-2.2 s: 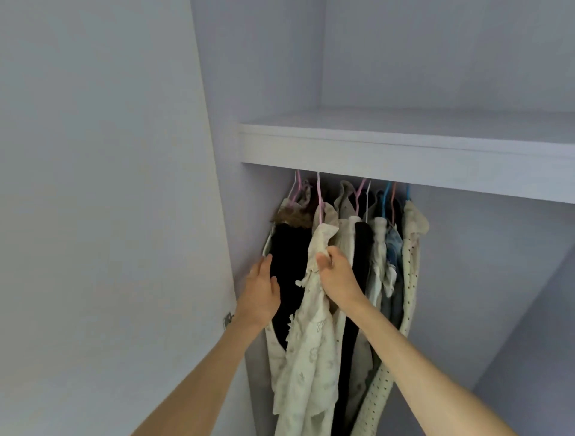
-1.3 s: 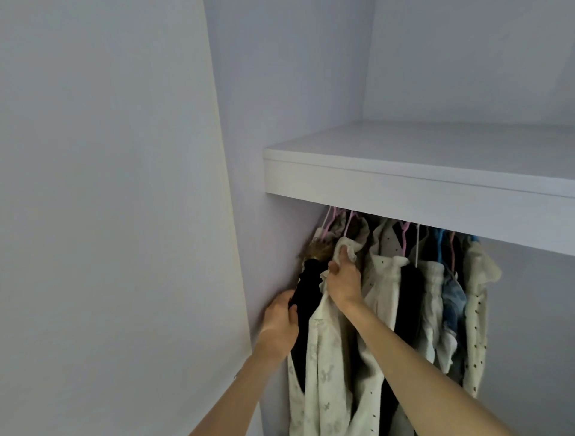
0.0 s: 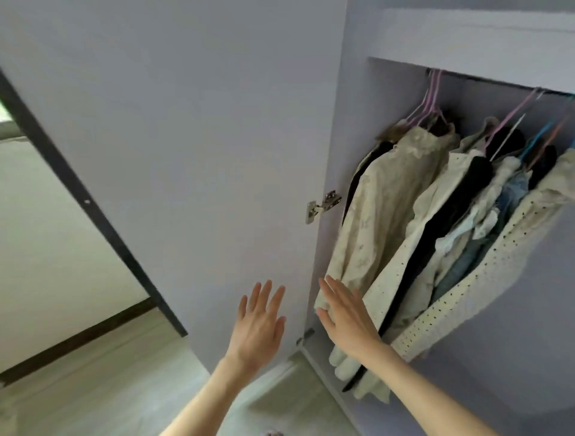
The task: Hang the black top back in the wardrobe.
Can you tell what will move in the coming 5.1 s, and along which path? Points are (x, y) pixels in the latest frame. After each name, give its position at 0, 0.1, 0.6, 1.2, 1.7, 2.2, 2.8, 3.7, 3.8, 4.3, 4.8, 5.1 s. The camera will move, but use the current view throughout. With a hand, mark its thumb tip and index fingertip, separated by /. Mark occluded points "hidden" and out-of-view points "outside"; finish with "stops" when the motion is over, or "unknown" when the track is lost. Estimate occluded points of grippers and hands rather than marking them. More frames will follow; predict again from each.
black long-sleeve top on hanger: hidden hidden outside outside outside outside outside outside outside outside (326, 435) outside
left hand: (280, 320)/(279, 291) (250, 354)/(247, 318) outside unknown
right hand: (317, 302)/(320, 273) (287, 321)/(289, 290) outside unknown

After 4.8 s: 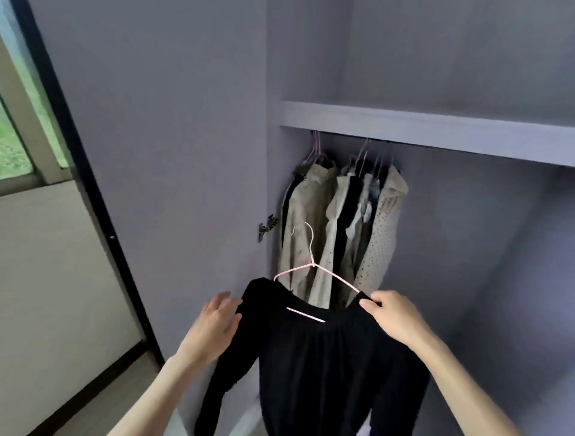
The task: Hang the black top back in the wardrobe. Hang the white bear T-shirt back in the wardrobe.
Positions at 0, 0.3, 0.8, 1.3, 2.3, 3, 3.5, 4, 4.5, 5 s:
black long-sleeve top on hanger: (319, 373) (350, 354) (321, 283) (320, 249) (318, 227) (309, 225) (316, 213) (316, 213) hidden hidden
left hand: (236, 310)/(241, 294) (260, 282)/(266, 274) (280, 235)/(286, 231) (295, 204)/(292, 194) (299, 190)/(297, 179) (298, 195)/(294, 186) (282, 270)/(276, 254) outside/(187, 433) unknown
right hand: (362, 297)/(384, 310) (355, 285)/(348, 286) (337, 205)/(328, 213) (330, 192)/(325, 197) (331, 172)/(329, 175) (306, 178)/(311, 169) (297, 262)/(299, 248) (228, 386)/(209, 363) unknown

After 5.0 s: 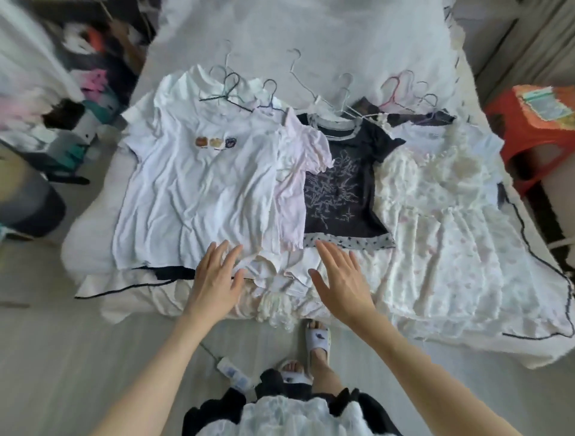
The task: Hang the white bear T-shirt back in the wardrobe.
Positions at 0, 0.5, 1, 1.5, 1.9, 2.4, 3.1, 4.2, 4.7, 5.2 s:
white bear T-shirt on hanger: (205, 184) (205, 184) (205, 184) (205, 184) (208, 176) (252, 162) (498, 401) outside outside hidden
left hand: (239, 271)/(237, 252) (223, 227)/(215, 208) (206, 184)/(205, 172) (217, 212)/(215, 190) (204, 179)/(203, 171) (244, 77)/(247, 61) outside unknown
right hand: (310, 266)/(317, 239) (271, 193)/(268, 170) (249, 131)/(253, 119) (254, 113)/(260, 112) (247, 97)/(252, 107) (338, 106)/(342, 117) outside unknown

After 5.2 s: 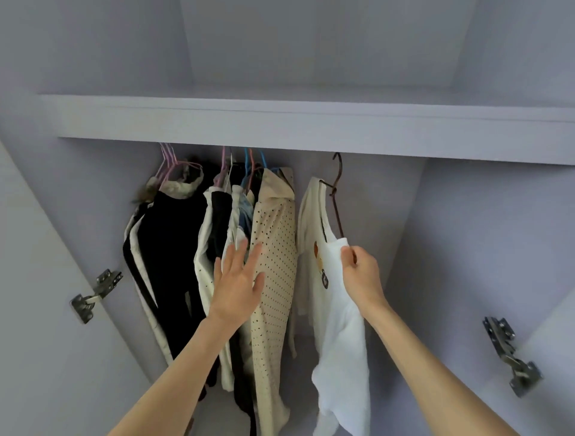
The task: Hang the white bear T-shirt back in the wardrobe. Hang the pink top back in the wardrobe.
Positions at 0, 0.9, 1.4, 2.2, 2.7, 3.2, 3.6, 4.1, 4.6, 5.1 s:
white bear T-shirt on hanger: (340, 319) (307, 289) (303, 306) stops
left hand: (260, 273)/(257, 241) (255, 248)/(256, 228) (249, 279)/(246, 254) outside unknown
right hand: (346, 246)/(345, 263) (316, 201)/(314, 207) (300, 256)/(305, 230) outside unknown

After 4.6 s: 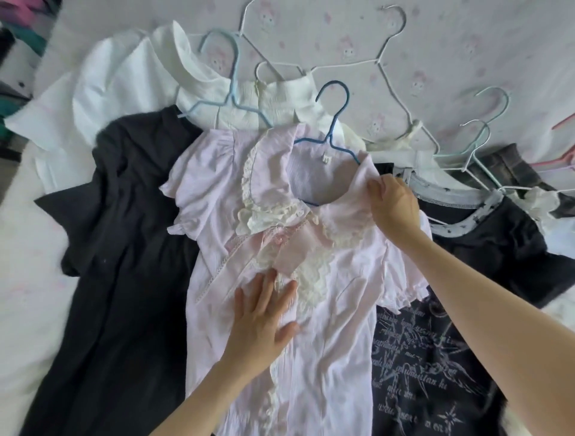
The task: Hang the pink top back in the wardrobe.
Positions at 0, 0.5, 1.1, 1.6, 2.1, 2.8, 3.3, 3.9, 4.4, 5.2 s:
pink frilly top on hanger: (287, 292) (327, 335) hidden hidden hidden outside hidden hidden hidden hidden
left hand: (294, 322)/(292, 286) (370, 309)/(359, 310) unknown
right hand: (377, 179)/(380, 194) (523, 298)/(517, 328) unknown

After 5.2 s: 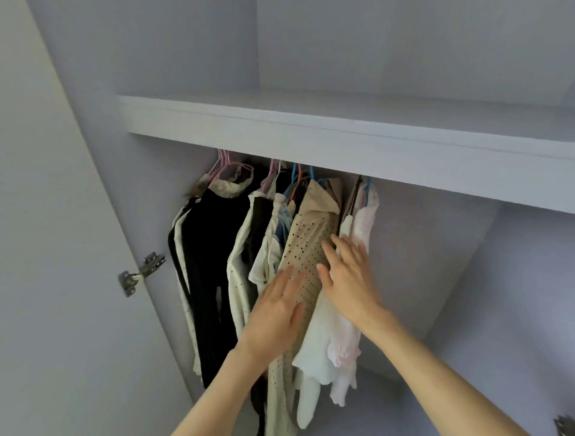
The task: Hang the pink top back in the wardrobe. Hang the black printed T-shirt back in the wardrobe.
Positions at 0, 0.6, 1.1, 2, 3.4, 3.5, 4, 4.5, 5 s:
left hand: (300, 298)/(305, 265) outside unknown
right hand: (321, 261)/(325, 244) outside unknown

